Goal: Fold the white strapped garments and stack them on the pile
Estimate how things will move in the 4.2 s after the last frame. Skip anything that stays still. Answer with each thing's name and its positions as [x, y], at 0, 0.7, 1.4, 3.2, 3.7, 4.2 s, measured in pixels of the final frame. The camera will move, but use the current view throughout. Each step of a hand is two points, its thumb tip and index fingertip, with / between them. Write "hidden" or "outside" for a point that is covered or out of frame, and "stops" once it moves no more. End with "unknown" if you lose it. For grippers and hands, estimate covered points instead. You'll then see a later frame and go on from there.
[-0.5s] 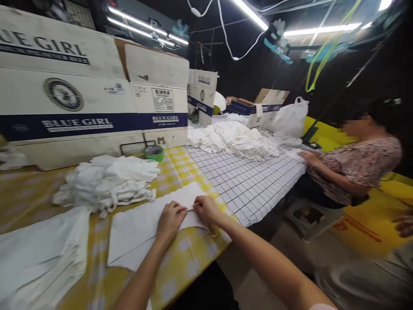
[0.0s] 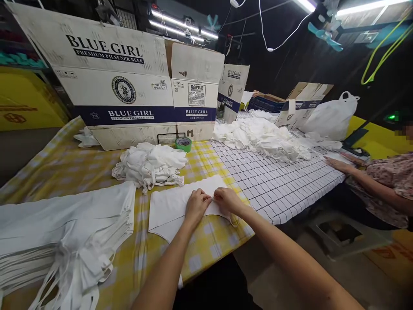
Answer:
left hand: [211, 199]/[212, 198] [211, 199]/[212, 199] [210, 199]/[212, 199] [203, 200]/[204, 187] [167, 238]/[172, 218] [190, 299]/[211, 259]
right hand: [217, 198]/[216, 200] [218, 196]/[217, 200] [217, 197]/[216, 201] [246, 257]/[243, 247] unknown

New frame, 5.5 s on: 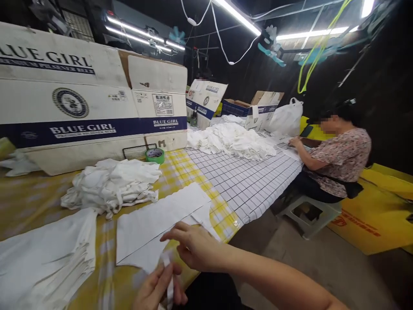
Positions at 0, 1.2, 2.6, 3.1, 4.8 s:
right hand: [180, 250]/[161, 241] [164, 229]/[164, 232] [153, 235]/[149, 239] [159, 232]/[155, 239] [195, 189]/[198, 188]

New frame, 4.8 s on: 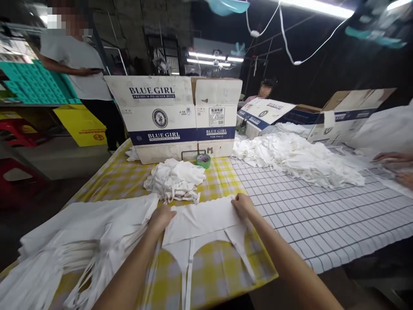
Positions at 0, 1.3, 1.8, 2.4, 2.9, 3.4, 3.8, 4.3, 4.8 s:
white strapped garment: [203, 224] [202, 222] [143, 267] [24, 261] [103, 229] [97, 229] stops
white strapped garment: hidden hidden hidden hidden hidden hidden [172, 172] [175, 143] [233, 210]
right hand: [235, 200]/[238, 201] [241, 195]/[243, 200] [235, 211]/[235, 210] [115, 209]/[125, 215] [149, 205]/[152, 209] [162, 189]/[161, 185] [174, 159]/[176, 163] [194, 95]/[191, 106] [216, 143]/[218, 144]

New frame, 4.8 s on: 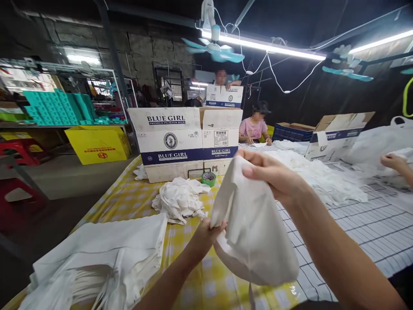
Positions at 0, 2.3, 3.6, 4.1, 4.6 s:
white strapped garment: [252, 224] [238, 305] hidden outside [223, 279]
left hand: [226, 224]/[229, 225] [159, 258]/[153, 270] outside [141, 293]/[130, 283] unknown
right hand: [243, 170]/[241, 169] [326, 252]/[299, 237] unknown

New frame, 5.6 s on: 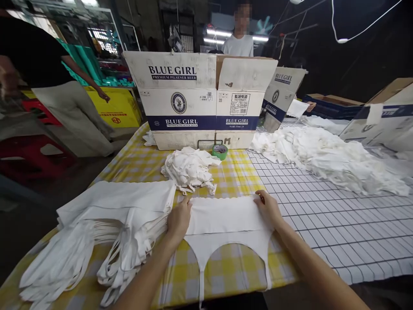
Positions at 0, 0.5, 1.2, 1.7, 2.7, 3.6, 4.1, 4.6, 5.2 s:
white strapped garment: [226, 222] [227, 221] [222, 222] [218, 222] [227, 225] [224, 224] [218, 220] stops
left hand: [189, 203]/[189, 201] [210, 229]/[211, 209] [256, 239]/[262, 224] [257, 238]/[263, 224] [321, 293]/[326, 274] [264, 236]/[266, 233] [244, 221]/[248, 225] stops
right hand: [257, 198]/[256, 194] [248, 213]/[245, 199] [269, 289]/[260, 283] outside outside [290, 243]/[284, 242] [261, 227]/[256, 228] [258, 224]/[253, 225] [259, 226]/[251, 225]

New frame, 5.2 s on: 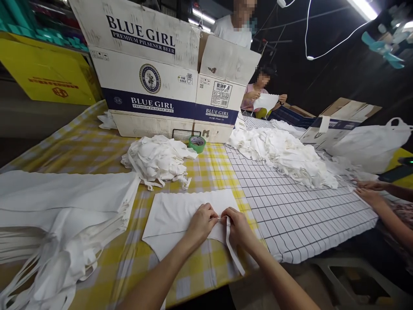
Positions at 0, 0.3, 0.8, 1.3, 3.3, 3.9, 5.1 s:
white strapped garment: [188, 220] [189, 220] [188, 219] [190, 220] [194, 228] [190, 232] [195, 224]
left hand: [217, 218]/[220, 221] [216, 219]/[220, 221] [215, 220]/[218, 223] [216, 225]/[218, 222] outside outside [175, 231]/[179, 231]
right hand: [231, 222]/[223, 222] [228, 219]/[222, 221] [225, 217]/[218, 221] [227, 233]/[224, 236] unknown

